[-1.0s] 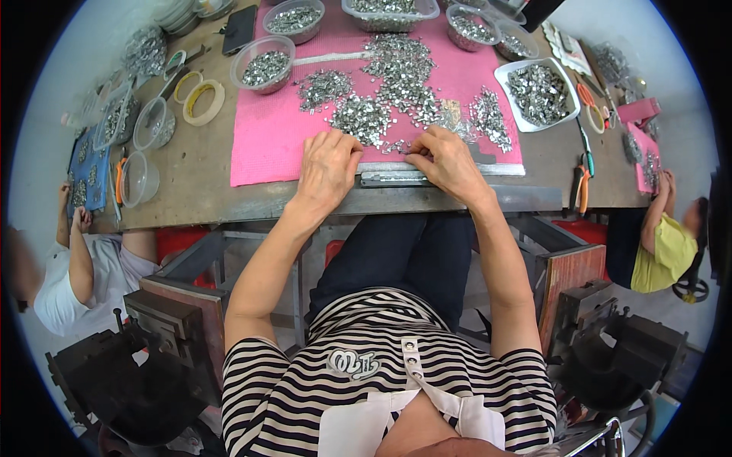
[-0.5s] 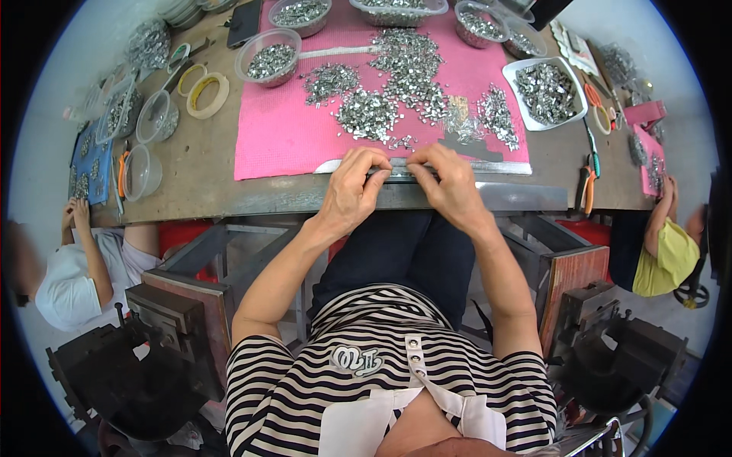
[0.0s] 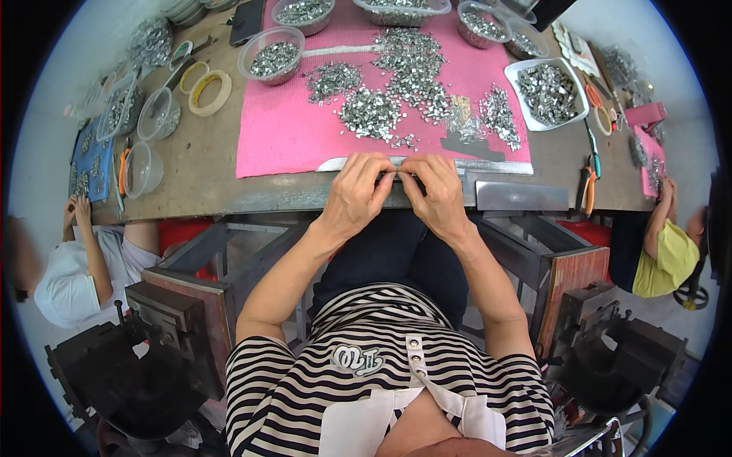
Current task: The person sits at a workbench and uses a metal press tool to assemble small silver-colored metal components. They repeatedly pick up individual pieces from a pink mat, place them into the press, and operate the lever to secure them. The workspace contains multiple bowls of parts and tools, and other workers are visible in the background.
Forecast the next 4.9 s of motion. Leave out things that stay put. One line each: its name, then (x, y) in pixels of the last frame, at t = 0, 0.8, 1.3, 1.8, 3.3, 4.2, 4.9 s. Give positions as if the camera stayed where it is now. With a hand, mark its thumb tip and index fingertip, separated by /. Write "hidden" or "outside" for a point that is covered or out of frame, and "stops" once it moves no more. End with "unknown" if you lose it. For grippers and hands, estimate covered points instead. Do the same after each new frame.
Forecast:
left hand: (387, 175)/(387, 167) (389, 146)/(385, 141) (394, 145)/(393, 140) (392, 148)/(393, 144) (393, 155)/(397, 148) (399, 153)/(399, 146) (395, 149)/(397, 142)
right hand: (404, 176)/(405, 168) (416, 167)/(412, 158) (418, 154)/(421, 149) (413, 173)/(415, 168) (418, 173)/(422, 168) (420, 164)/(424, 160) (410, 149)/(413, 144)

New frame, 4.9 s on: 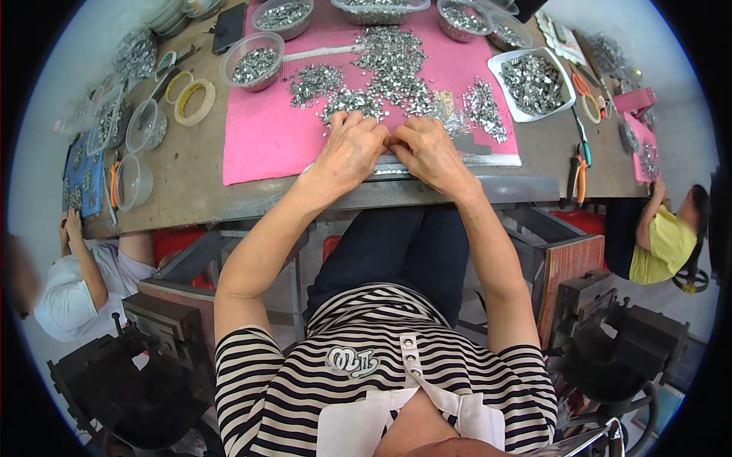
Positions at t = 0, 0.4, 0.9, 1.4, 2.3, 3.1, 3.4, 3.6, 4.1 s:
long dark metal jig bar: (395, 173) (395, 173) (395, 173) (395, 173) (395, 173) (399, 174) (412, 172) (489, 196) (605, 324)
left hand: (380, 148)/(382, 141) (396, 170)/(396, 164) (398, 173)/(398, 166) (397, 172)/(397, 164) (397, 181)/(399, 161) (397, 182)/(393, 156) (365, 186)/(358, 162) (399, 182)/(402, 162) (586, 274)/(597, 269)
right hand: (395, 147)/(398, 143) (418, 156)/(423, 151) (419, 166)/(422, 160) (413, 172)/(416, 166) (411, 152)/(416, 148) (424, 177)/(425, 158) (443, 197)/(447, 164) (471, 223)/(487, 191) (563, 328)/(575, 337)

